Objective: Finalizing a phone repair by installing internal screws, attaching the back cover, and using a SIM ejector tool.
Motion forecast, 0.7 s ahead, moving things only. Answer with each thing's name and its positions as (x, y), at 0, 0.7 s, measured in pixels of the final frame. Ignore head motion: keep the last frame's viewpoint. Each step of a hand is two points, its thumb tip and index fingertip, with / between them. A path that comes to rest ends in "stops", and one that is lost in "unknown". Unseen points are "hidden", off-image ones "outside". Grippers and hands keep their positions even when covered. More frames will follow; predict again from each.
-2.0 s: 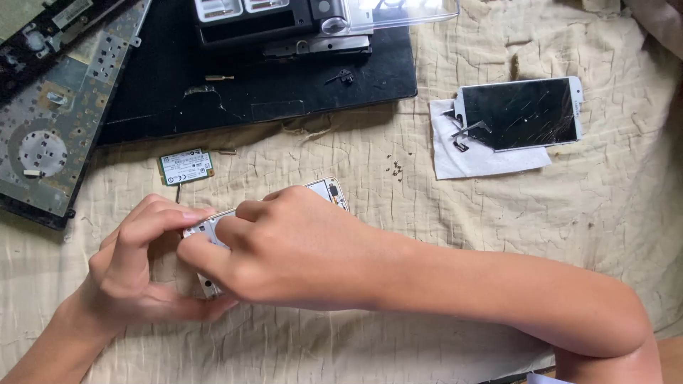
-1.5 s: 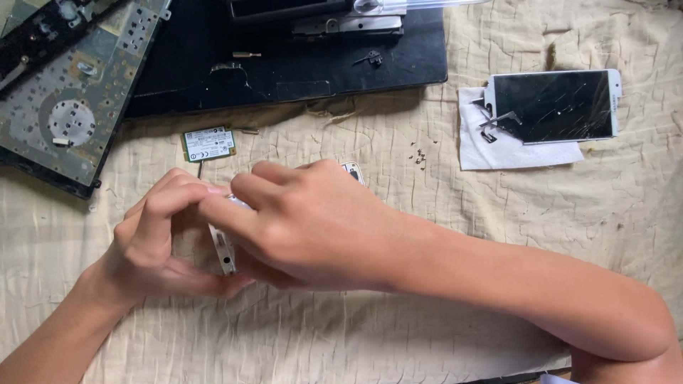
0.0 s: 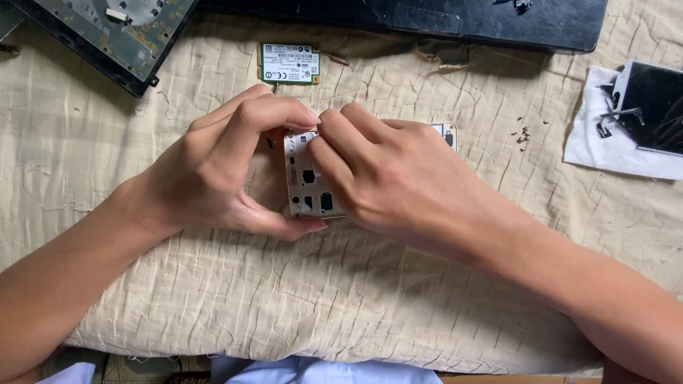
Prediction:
right hand: (334, 164)/(329, 148) (556, 103)/(569, 105)

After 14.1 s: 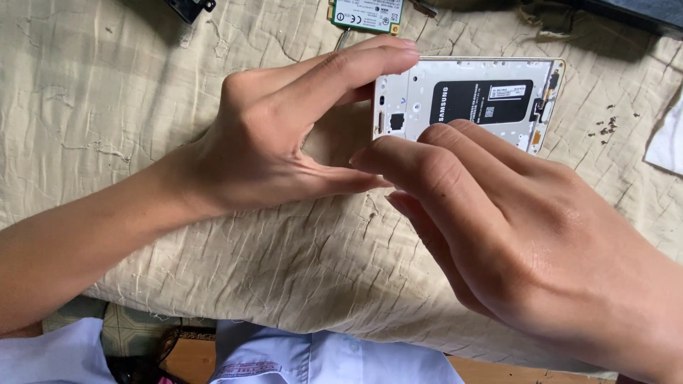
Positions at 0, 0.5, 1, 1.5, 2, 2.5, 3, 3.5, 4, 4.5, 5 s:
pink Samsung phone body: (465, 107) (464, 115) (473, 117) (468, 115) (470, 113) (487, 111) (488, 107) (484, 109) (488, 111) (482, 118) (475, 112)
left hand: (405, 178)/(402, 54) (399, 158)/(403, 53) (414, 184)/(412, 55) (399, 189)/(402, 46) (402, 183)/(398, 33) (399, 179)/(404, 30) (394, 184)/(404, 27) (394, 181)/(405, 25) (398, 176)/(411, 29) (397, 182)/(414, 30) (390, 167)/(404, 29)

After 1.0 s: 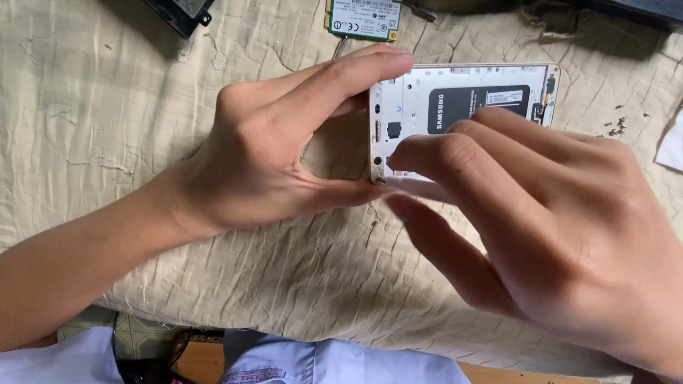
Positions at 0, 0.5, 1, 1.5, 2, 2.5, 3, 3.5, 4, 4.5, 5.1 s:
pink Samsung phone body: (462, 124) (457, 122) (460, 119) (480, 115) (481, 111) (476, 113) (480, 115) (475, 122) (468, 116) (473, 111) (474, 107)
left hand: (406, 192)/(399, 62) (389, 197)/(388, 54) (394, 190)/(384, 40) (391, 186)/(391, 36) (386, 191)/(392, 33) (387, 188)/(392, 31) (391, 183)/(398, 35) (391, 188)/(400, 36) (385, 173)/(391, 35) (387, 167)/(396, 35) (385, 169)/(396, 25)

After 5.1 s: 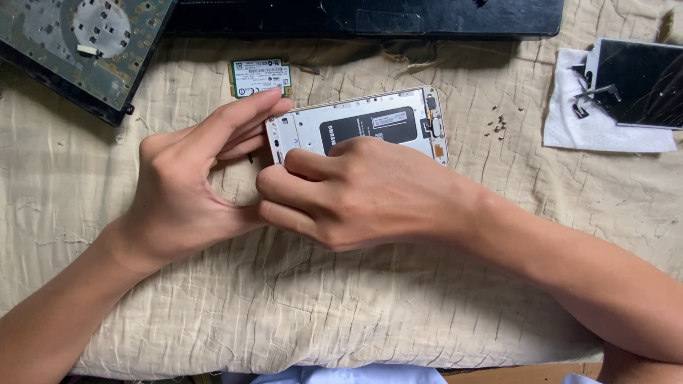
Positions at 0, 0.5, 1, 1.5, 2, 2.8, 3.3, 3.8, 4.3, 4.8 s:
pink Samsung phone body: (357, 139) (358, 151) (362, 150) (353, 169) (358, 178) (359, 186) (368, 197) (386, 184) (354, 137) (384, 161)
left hand: (304, 201)/(272, 93) (310, 211)/(274, 93) (310, 212)/(276, 91) (309, 241)/(252, 110) (305, 246)/(263, 124) (301, 250)/(268, 129) (309, 258)/(278, 148) (306, 219)/(313, 165) (311, 170)/(285, 108) (322, 188)/(308, 148)
right hand: (282, 184)/(299, 201) (444, 121)/(425, 108) (542, 87)/(540, 101) (294, 127)/(308, 126) (293, 122)/(296, 120) (295, 124)/(313, 126) (463, 58)/(458, 85) (546, 93)/(559, 100) (547, 82)/(533, 75) (495, 149)/(503, 109)

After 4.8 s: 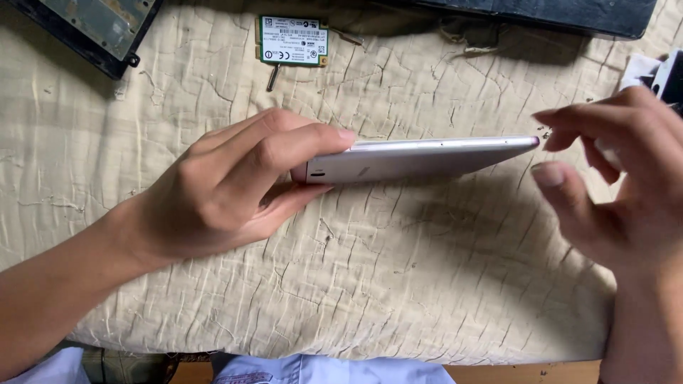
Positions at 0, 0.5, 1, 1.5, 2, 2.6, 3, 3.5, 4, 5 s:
pink Samsung phone body: (414, 160) (400, 187) (401, 187) (392, 181) (401, 174) (415, 179) (405, 183) (406, 178) (404, 203) (360, 204)
white precision screwdriver: hidden hidden hidden hidden (614, 196) (582, 215) (584, 204) (588, 213) (662, 202) (505, 218)
left hand: (335, 178)/(332, 136) (343, 196)/(335, 160) (359, 177)/(389, 186) (349, 159)/(403, 184) (338, 145)/(408, 181) (375, 178)/(391, 172) (366, 171)/(377, 190) (366, 160)/(371, 195) (345, 191)/(354, 166) (334, 174)/(309, 186)
right hand: (537, 160)/(553, 114) (469, 195)/(478, 173) (463, 197)/(469, 168) (466, 185)/(472, 177) (571, 184)/(530, 167) (652, 252)/(607, 260) (663, 232)/(605, 230) (574, 205)/(576, 235) (649, 181)/(618, 210) (495, 230)/(488, 209)

